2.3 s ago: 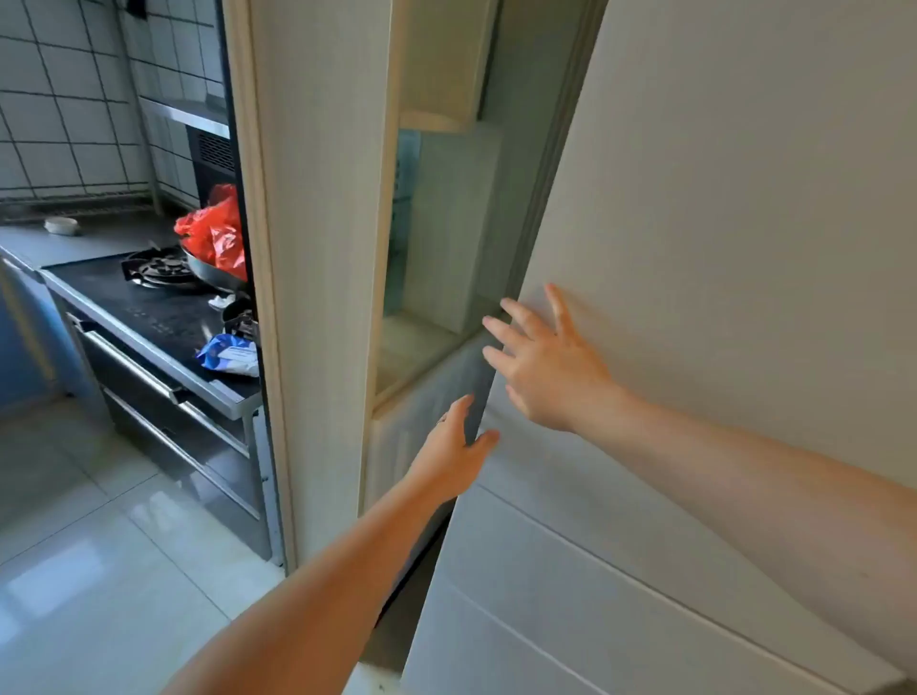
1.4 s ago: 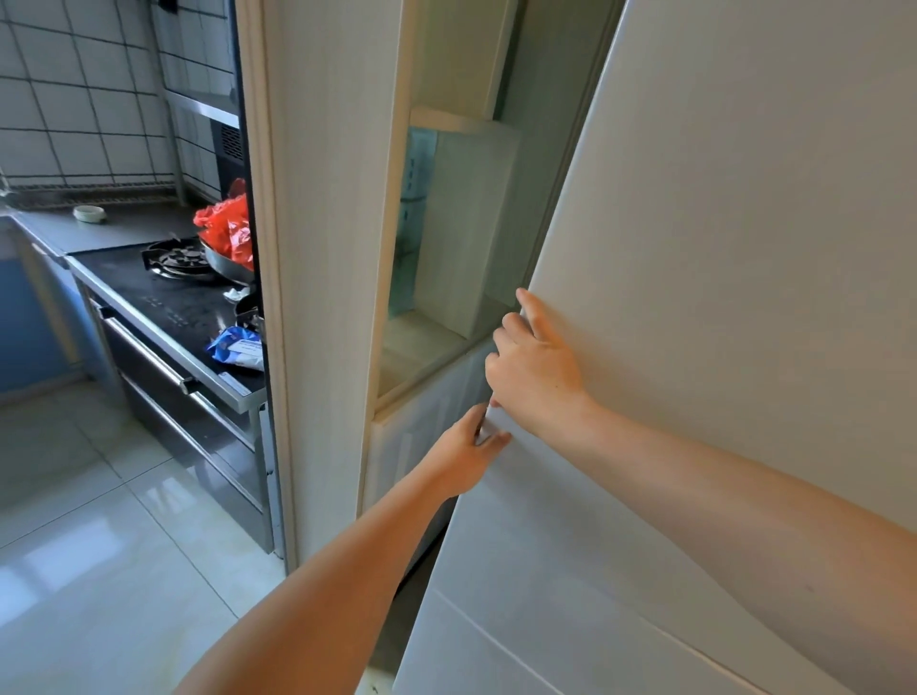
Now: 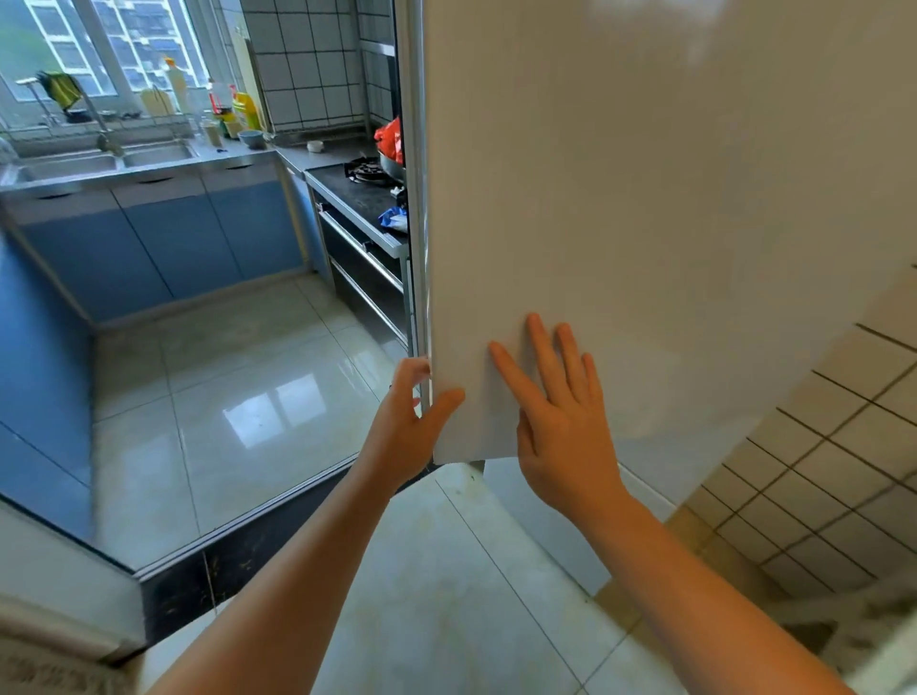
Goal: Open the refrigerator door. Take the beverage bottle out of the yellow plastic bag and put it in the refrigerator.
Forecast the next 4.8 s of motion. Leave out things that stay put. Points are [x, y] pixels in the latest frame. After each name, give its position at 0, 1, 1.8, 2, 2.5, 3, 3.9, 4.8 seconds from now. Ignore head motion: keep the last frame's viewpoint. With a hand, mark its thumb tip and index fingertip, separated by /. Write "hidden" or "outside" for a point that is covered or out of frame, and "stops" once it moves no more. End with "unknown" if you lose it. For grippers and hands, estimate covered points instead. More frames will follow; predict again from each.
white refrigerator door: [630, 215] outside [696, 422] stops
left hand: [455, 385]/[441, 367] outside outside outside outside unknown
right hand: [523, 400]/[505, 340] outside outside outside outside unknown

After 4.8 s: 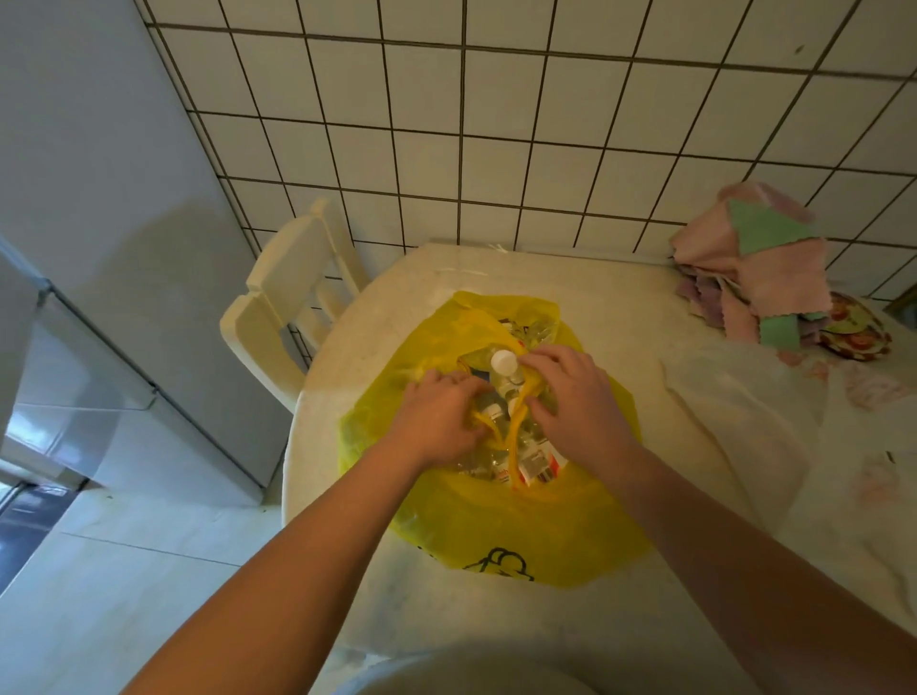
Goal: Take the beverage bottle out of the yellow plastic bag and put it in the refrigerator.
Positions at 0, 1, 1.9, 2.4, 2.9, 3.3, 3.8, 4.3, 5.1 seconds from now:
yellow-label drink bottle: [456, 394] [456, 394] [456, 394] [461, 386] [469, 378] [441, 377] [356, 556] outside outside
clear water bottle with red-and-white label: [507, 361] [476, 340] [469, 335] [490, 329] [556, 342] [618, 337] [512, 509] outside outside
left hand: [490, 427]/[493, 383] [329, 405]/[335, 400] [383, 377]/[362, 359] [489, 408]/[431, 361] [499, 395]/[450, 404] [484, 399]/[456, 389] [417, 595]/[371, 535] outside outside
right hand: [528, 400]/[521, 360] [494, 371]/[490, 339] [457, 352]/[483, 325] [497, 330]/[505, 334] [573, 355]/[577, 337] [672, 344]/[689, 306] [514, 443]/[512, 416] outside unknown

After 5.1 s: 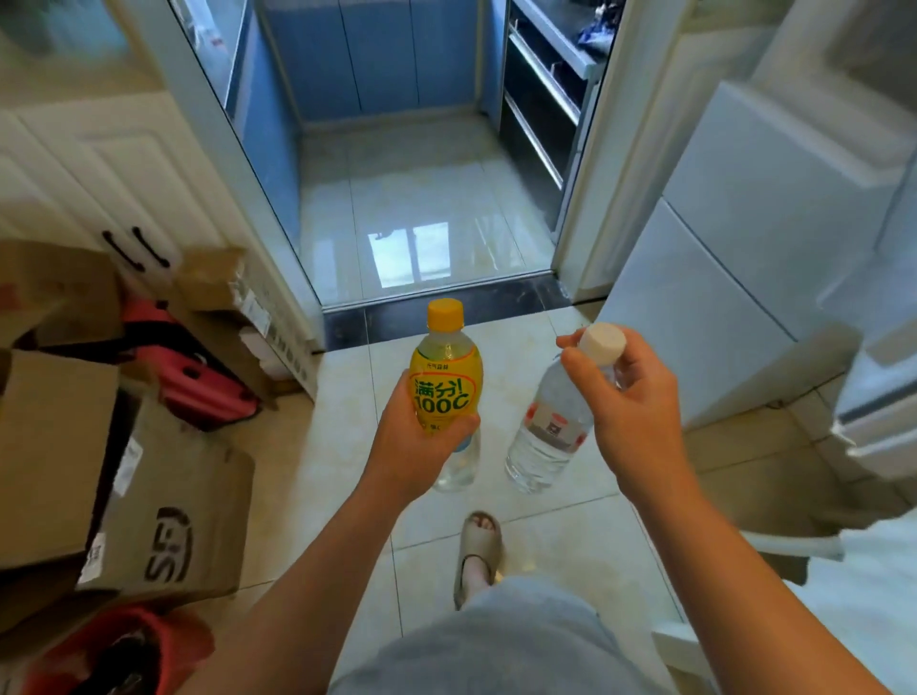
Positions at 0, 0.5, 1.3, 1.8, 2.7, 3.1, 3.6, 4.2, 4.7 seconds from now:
yellow-label drink bottle: [446, 394] [508, 196] [739, 57] outside outside outside outside outside outside
clear water bottle with red-and-white label: [560, 413] [576, 197] [783, 53] outside outside outside outside outside outside
left hand: [475, 416]/[449, 374] [526, 201]/[515, 186] [736, 56]/[754, 40] outside outside outside outside outside outside
right hand: [570, 351]/[572, 338] [587, 150]/[593, 148] outside outside outside outside outside outside outside

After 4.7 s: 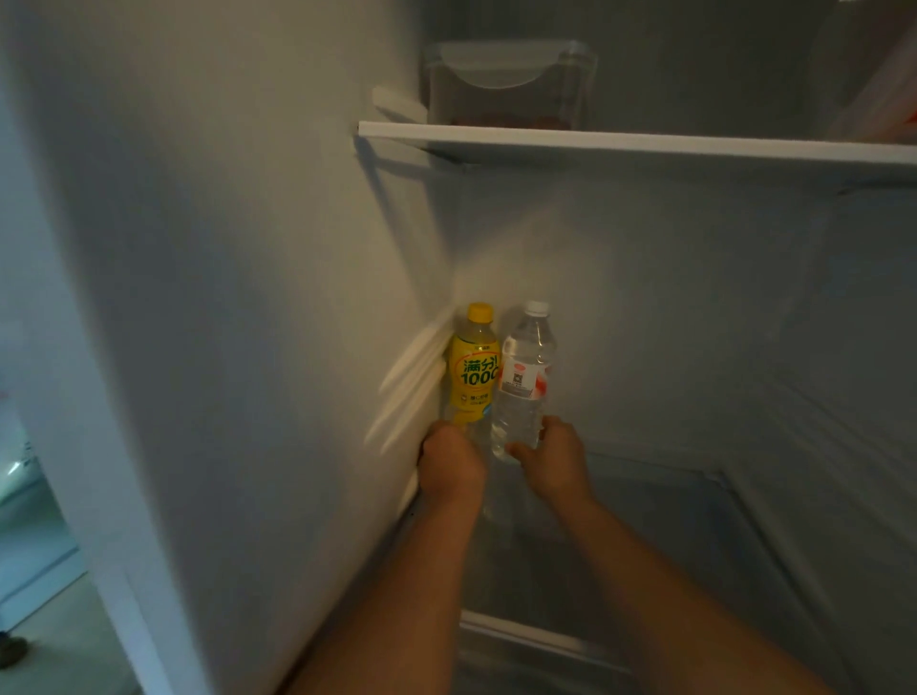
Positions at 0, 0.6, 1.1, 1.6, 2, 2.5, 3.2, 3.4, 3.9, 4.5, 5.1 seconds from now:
left hand: [465, 441]/[452, 438] [509, 497]/[497, 478] outside/[495, 594] outside unknown
right hand: [504, 451]/[521, 433] [545, 496]/[567, 455] outside/[601, 612] outside unknown

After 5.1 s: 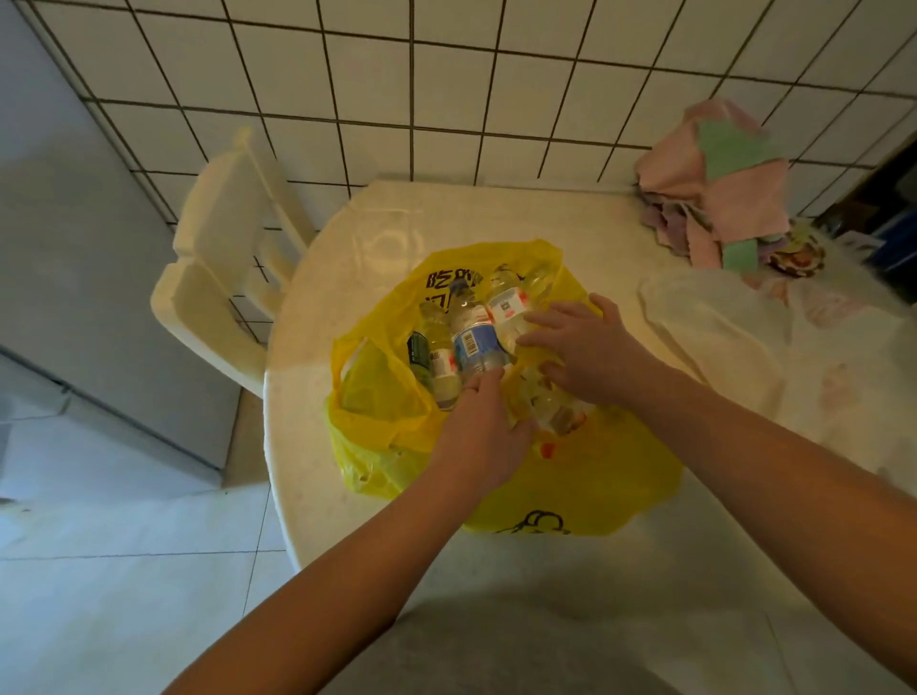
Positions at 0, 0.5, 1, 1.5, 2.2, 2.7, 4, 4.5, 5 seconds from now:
clear water bottle with red-and-white label: [553, 401] [553, 401] [553, 401] [553, 401] [565, 381] [571, 383] [535, 641] outside outside
clear water bottle with red-and-white label: hidden [550, 320] [550, 320] [550, 320] [558, 337] [573, 337] [573, 402] outside outside
left hand: [535, 415]/[505, 364] [569, 385]/[563, 399] [702, 436]/[694, 425] [720, 438]/[696, 416] [629, 370]/[536, 375] [620, 376]/[549, 374] [554, 680]/outside outside unknown
right hand: [536, 362]/[513, 334] [608, 326]/[592, 324] [697, 360]/[665, 366] [681, 347]/[662, 343] [558, 313]/[566, 294] [560, 303]/[563, 296] [721, 352]/[641, 334] outside outside

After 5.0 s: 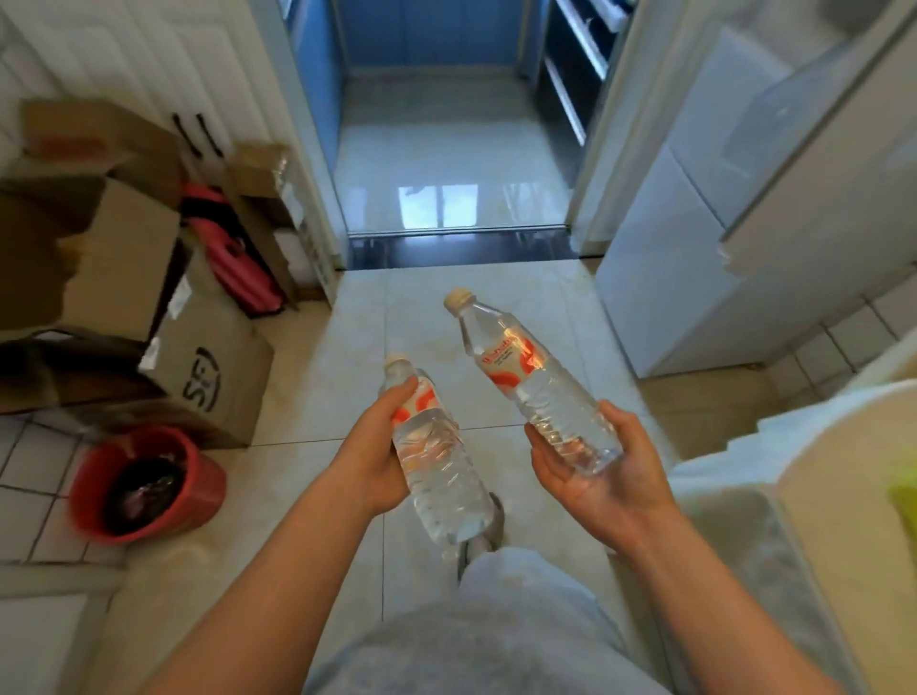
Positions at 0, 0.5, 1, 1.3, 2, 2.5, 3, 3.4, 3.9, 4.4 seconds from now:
clear water bottle with red-and-white label: [434, 456] [410, 248] [462, 119] [520, 48] outside outside outside outside outside outside
clear water bottle with red-and-white label: [533, 384] [499, 200] [553, 108] [604, 75] outside outside outside outside outside outside
left hand: [424, 379]/[440, 396] [399, 191]/[417, 220] [470, 91]/[478, 119] [536, 28]/[536, 52] outside outside outside outside outside outside
right hand: [590, 402]/[552, 404] [505, 183]/[479, 211] [521, 123]/[531, 120] [574, 52]/[583, 88] outside outside outside outside outside outside

